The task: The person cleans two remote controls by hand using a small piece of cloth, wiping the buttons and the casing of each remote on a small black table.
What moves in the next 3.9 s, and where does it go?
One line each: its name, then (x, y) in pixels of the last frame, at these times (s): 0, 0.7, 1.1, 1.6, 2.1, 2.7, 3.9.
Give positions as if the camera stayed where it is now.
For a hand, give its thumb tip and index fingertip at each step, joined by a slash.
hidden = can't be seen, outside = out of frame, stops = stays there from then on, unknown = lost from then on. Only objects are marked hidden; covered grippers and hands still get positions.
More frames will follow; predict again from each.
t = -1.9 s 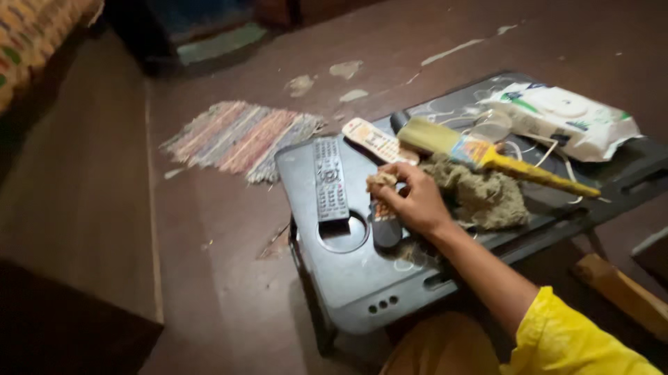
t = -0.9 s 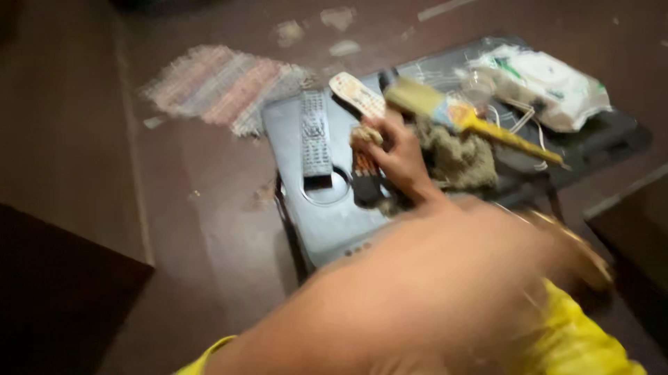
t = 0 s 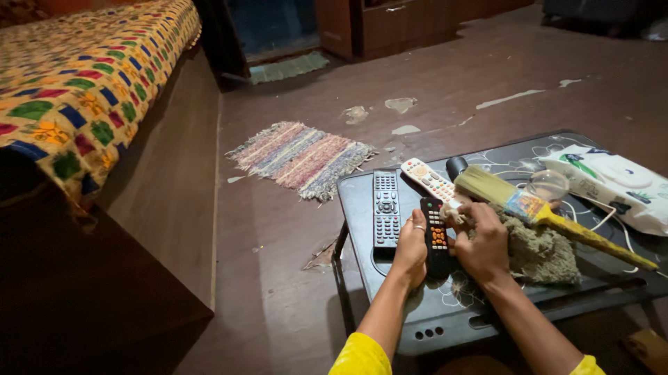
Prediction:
small beige cloth scrap: (452, 214) (443, 221) (431, 227) (435, 240) (438, 263) (414, 221) (460, 226)
left hand: (415, 208)/(442, 215) (415, 212)/(438, 213) (417, 215)/(437, 214) (409, 212)/(434, 215) (409, 210)/(434, 214) (420, 221)/(426, 200) (410, 213)/(432, 213)
right hand: (461, 224)/(461, 209) (459, 232)/(447, 216) (442, 231)/(435, 218) (453, 249)/(440, 234) (461, 273)/(445, 257) (433, 226)/(422, 217) (476, 235)/(463, 221)

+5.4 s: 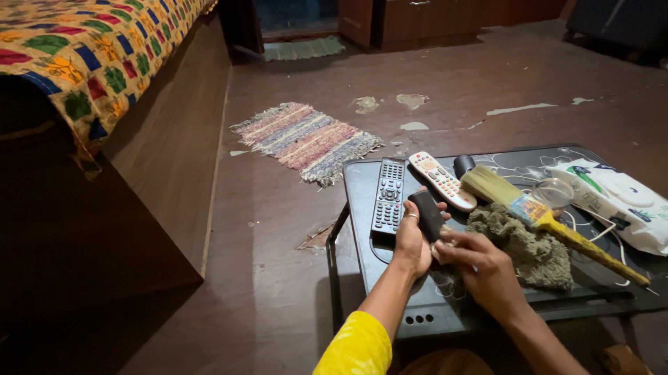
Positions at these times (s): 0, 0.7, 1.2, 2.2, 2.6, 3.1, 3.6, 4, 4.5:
small black remote with orange buttons: (431, 220) (432, 219) (438, 233) (435, 245) (440, 226) (444, 225) (448, 223) (451, 218) (455, 210)
small beige cloth scrap: (441, 248) (447, 236) (425, 196) (424, 192) (448, 257) (452, 223) (455, 195) (462, 188) (472, 177)
left hand: (405, 200)/(426, 187) (407, 202)/(427, 192) (415, 202)/(432, 197) (412, 207)/(429, 196) (413, 201)/(433, 195) (407, 200)/(438, 193) (434, 208)/(434, 203) (441, 210)/(441, 196) (448, 211)/(445, 198)
right hand: (451, 263)/(438, 242) (448, 245)/(443, 235) (428, 201)/(429, 192) (417, 210)/(412, 198) (450, 269)/(447, 254) (416, 200)/(417, 192) (453, 197)/(452, 191) (431, 207)/(428, 198) (468, 184)/(465, 182)

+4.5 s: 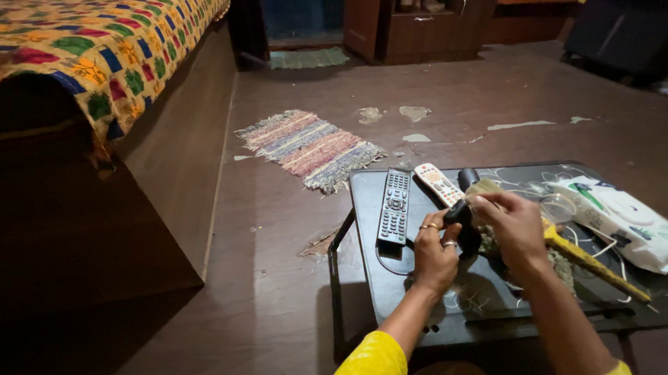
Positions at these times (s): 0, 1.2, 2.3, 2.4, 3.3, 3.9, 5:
small black remote with orange buttons: (462, 224) (437, 228) (465, 238) (459, 236) (448, 241) (447, 239) (449, 228)
small beige cloth scrap: (479, 192) hidden (495, 240) (495, 243) (489, 261) (487, 232) (486, 244)
left hand: (455, 224)/(452, 211) (433, 242)/(423, 214) (425, 212)/(438, 219) (421, 213)/(434, 216) (427, 216)/(429, 223) (420, 216)/(440, 226) (419, 209)/(424, 219)
right hand: (476, 199)/(472, 197) (453, 225)/(455, 218) (506, 241)/(507, 239) (507, 242)/(509, 240) (491, 253)/(487, 244) (498, 228)/(494, 220) (509, 247)/(510, 245)

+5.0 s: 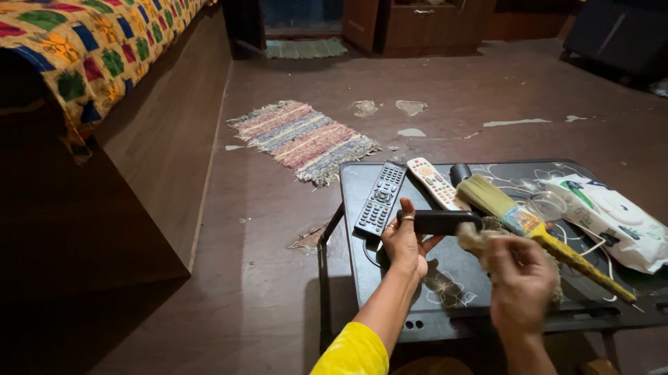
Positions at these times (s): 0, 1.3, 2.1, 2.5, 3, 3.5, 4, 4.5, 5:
small black remote with orange buttons: (439, 222) (441, 212) (434, 211) (431, 220) (435, 234) (435, 241) (432, 240) (432, 244) (447, 250)
small beige cloth scrap: (474, 239) (422, 229) (426, 240) (460, 238) (445, 229) (441, 229) (436, 232) (447, 253) (465, 238)
left hand: (409, 202)/(415, 212) (411, 209)/(429, 210) (414, 212)/(432, 209) (404, 213)/(434, 227) (420, 223)/(443, 240) (423, 230)/(439, 252) (422, 227)/(433, 244) (421, 228)/(442, 252) (457, 273)/(445, 246)
right hand: (497, 242)/(498, 240) (430, 246)/(424, 232) (434, 259)/(424, 244) (468, 236)/(464, 228) (451, 238)/(450, 226) (451, 239)/(443, 222) (436, 250)/(427, 241) (460, 258)/(454, 248) (468, 241)/(469, 229)

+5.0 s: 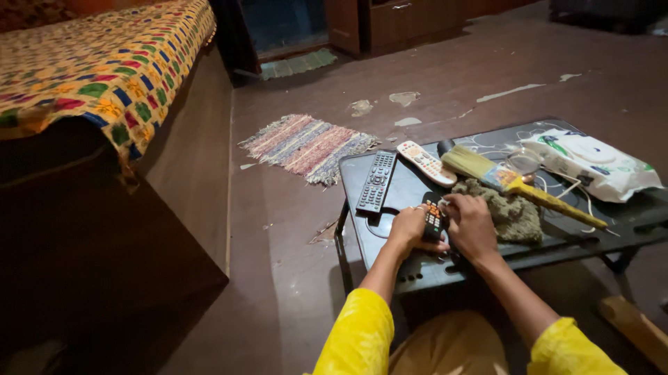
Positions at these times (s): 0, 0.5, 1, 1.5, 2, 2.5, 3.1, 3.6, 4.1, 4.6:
small black remote with orange buttons: (432, 218) (435, 230) (422, 232) (434, 236) (425, 215) stops
long black remote: (376, 182) (376, 182) (376, 182) (376, 182) (376, 182) (388, 184) (391, 160) (392, 157) (383, 169) (381, 167)
small beige cloth scrap: (445, 205) (445, 218) (427, 221) (433, 197) (432, 188) (413, 184) (398, 168) (400, 171) (395, 179) (390, 172)
left hand: (445, 237)/(433, 216) (428, 214)/(425, 250) (430, 240)/(410, 250) (445, 247)/(431, 255) (395, 193)/(381, 192) (402, 205)/(376, 187) (405, 191)/(389, 169) (403, 189)/(390, 168) (386, 180)/(388, 171) (364, 169)/(391, 170)
right hand: (448, 207)/(448, 197) (451, 219)/(446, 207) (434, 222)/(430, 213) (439, 198)/(434, 187) (435, 190)/(433, 180) (418, 182)/(417, 176) (399, 170)/(400, 166) (398, 179)/(402, 175) (401, 181)/(400, 178) (392, 178)/(392, 171)

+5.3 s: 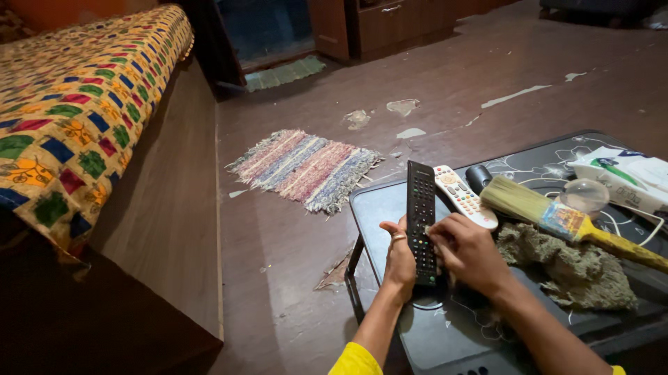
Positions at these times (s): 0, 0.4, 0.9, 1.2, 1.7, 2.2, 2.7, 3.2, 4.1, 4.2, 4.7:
long black remote: (422, 223) (433, 218) (438, 225) (443, 219) (429, 221) (424, 233) (428, 241) (422, 221) (406, 228) (403, 229) (404, 218)
small beige cloth scrap: (430, 231) (430, 225) (434, 226) (432, 220) (429, 210) (426, 201) (434, 207) (422, 231) (414, 261) (414, 258) (415, 237)
left hand: (383, 218)/(425, 215) (401, 219)/(432, 215) (397, 222)/(439, 217) (399, 226)/(437, 220) (393, 227)/(434, 218) (396, 224)/(439, 230) (393, 218)/(442, 225) (376, 224)/(431, 214) (365, 228)/(416, 212) (363, 229)/(414, 213) (374, 231)/(412, 206)
right hand: (434, 237)/(431, 232) (432, 231)/(431, 224) (446, 230)/(443, 223) (430, 239)/(424, 231) (428, 233)/(422, 227) (436, 205)/(430, 199) (442, 213)/(439, 202) (421, 254)/(414, 241) (422, 271)/(422, 253) (419, 267)/(420, 249) (416, 234)/(420, 233)

